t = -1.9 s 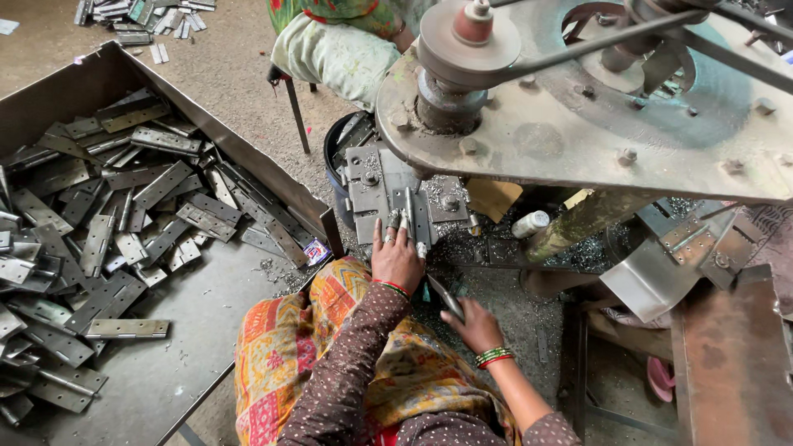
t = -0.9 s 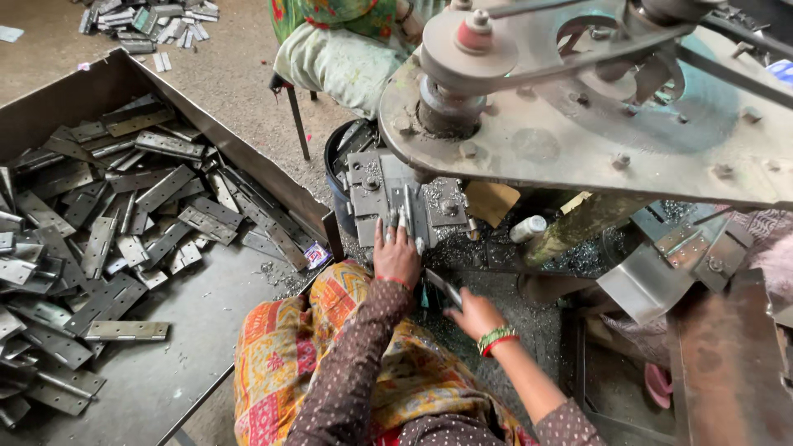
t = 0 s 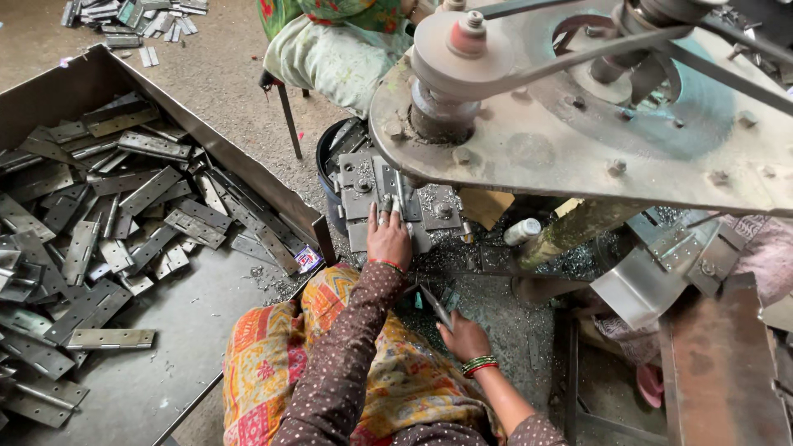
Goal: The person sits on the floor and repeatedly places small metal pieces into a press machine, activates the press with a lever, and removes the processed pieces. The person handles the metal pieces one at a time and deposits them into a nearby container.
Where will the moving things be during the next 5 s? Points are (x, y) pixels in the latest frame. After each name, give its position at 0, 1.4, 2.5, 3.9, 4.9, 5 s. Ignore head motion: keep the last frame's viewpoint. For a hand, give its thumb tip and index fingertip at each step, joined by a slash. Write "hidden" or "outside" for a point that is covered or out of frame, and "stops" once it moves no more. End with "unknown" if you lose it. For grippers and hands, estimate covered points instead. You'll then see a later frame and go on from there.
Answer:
metal press lever: (436, 307) (440, 310) (467, 295) (446, 290) stops
steel hinge: (110, 338) (110, 338) (138, 361) (322, 244) (404, 229) (403, 219)
left hand: (406, 225)/(400, 216) (393, 237)/(389, 219) (157, 349)/(162, 346) (313, 260)/(310, 233) (420, 258)/(399, 239) (419, 245)/(400, 229)
right hand: (441, 325)/(454, 320) (442, 326)/(457, 321) (481, 283)/(490, 283) (447, 310)/(466, 302) stops

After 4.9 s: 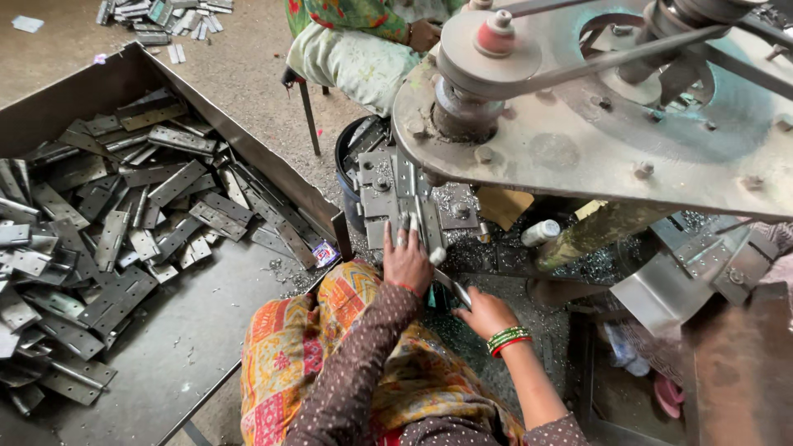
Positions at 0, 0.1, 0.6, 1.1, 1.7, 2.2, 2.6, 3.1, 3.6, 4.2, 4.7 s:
metal press lever: (455, 289) (456, 287) (454, 301) (453, 299) (455, 300) (455, 288) (455, 297) (456, 289) (443, 296) (438, 301) (445, 293)
steel hinge: (420, 225) (419, 215) (419, 214) (419, 208) (414, 208) (415, 203) stops
left hand: (434, 254)/(413, 235) (433, 242)/(414, 226) (427, 249)/(416, 238) (424, 243)/(416, 234) (421, 238)/(413, 226) (418, 234)/(411, 220) (425, 236)/(415, 229) (421, 237)/(416, 229) (413, 236)/(414, 230) (401, 233)/(396, 229) (410, 235)/(406, 229)
right hand: (455, 312)/(473, 303) (455, 310)/(474, 301) (456, 318)/(472, 319) (455, 315)/(468, 316) (459, 320)/(475, 318) (456, 311)/(475, 308) (457, 317)/(475, 316) (457, 313)/(471, 309) (448, 315)/(459, 310) (440, 320)/(452, 319) (449, 317)/(462, 313)

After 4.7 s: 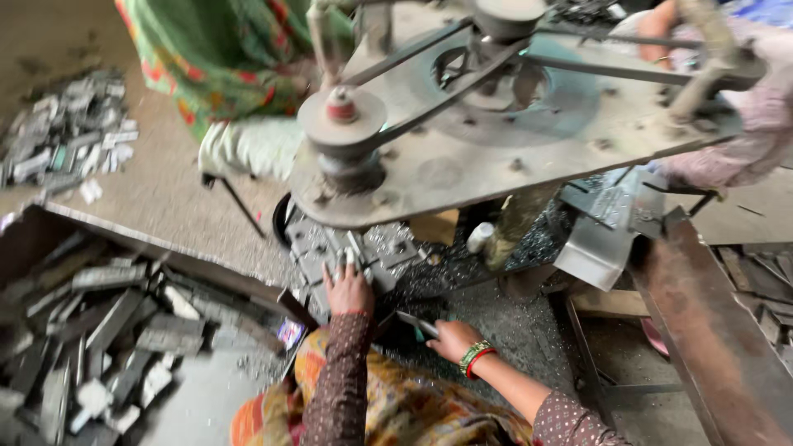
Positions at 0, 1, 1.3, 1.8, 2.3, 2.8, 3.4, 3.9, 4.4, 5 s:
steel hinge: (354, 251) (345, 247) (368, 272) (375, 279) (354, 278) (366, 267) (368, 263) (367, 265) (362, 249) (357, 237)
left hand: (364, 283)/(360, 278) (354, 269)/(352, 268) (382, 312)/(376, 301) (372, 289)/(367, 284) (349, 300)/(329, 277) (385, 291)/(369, 284) (374, 290)/(368, 283) (376, 290)/(366, 277) (372, 283)/(363, 274) (372, 272)/(367, 268)
right hand: (430, 347)/(441, 337) (434, 350)/(446, 343) (432, 314)/(442, 306) (437, 316)/(447, 308) (437, 316)/(445, 308) (435, 322)/(445, 312) (438, 337)/(448, 326) (437, 343)/(451, 335) (437, 347)/(448, 338) (438, 348)/(451, 342)

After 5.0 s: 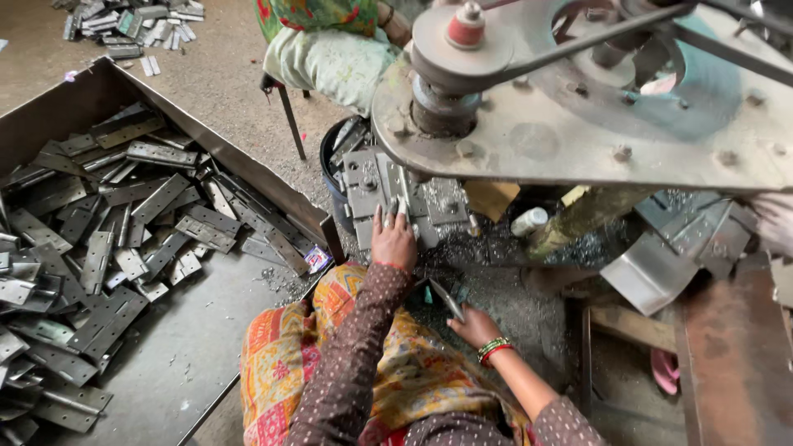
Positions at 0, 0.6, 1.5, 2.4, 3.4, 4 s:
steel hinge: (401, 192) (399, 178) (391, 176) stops
steel hinge: (286, 251) (286, 251) (259, 239) (313, 247) (404, 223) (401, 210)
left hand: (408, 231)/(403, 226) (407, 225)/(404, 220) (280, 252)/(277, 252) (305, 254)/(273, 235) (407, 251)/(399, 236) (404, 242)/(396, 231)
right hand: (447, 322)/(462, 321) (448, 325)/(465, 317) (457, 318)/(474, 307) (450, 310)/(465, 304) stops

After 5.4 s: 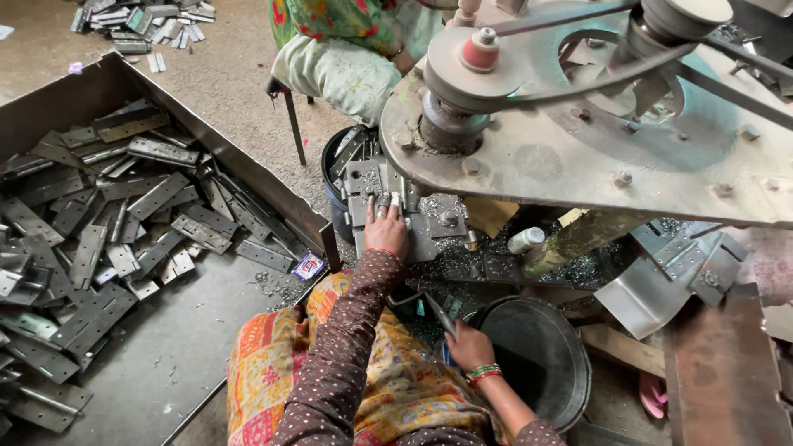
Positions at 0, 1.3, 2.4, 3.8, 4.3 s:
metal press lever: (440, 313) (451, 308) (443, 298) (441, 312) (443, 305)
steel hinge: (398, 192) (403, 220) (412, 228) (405, 197) (401, 185)
left hand: (402, 223)/(398, 221) (400, 237)/(397, 229) (416, 257)/(408, 241) (408, 230)/(404, 223) (404, 221)/(400, 216)
right hand: (445, 334)/(457, 325) (474, 294)/(483, 289) (459, 305)/(471, 297) (444, 330)/(458, 325) (445, 325)/(459, 319)

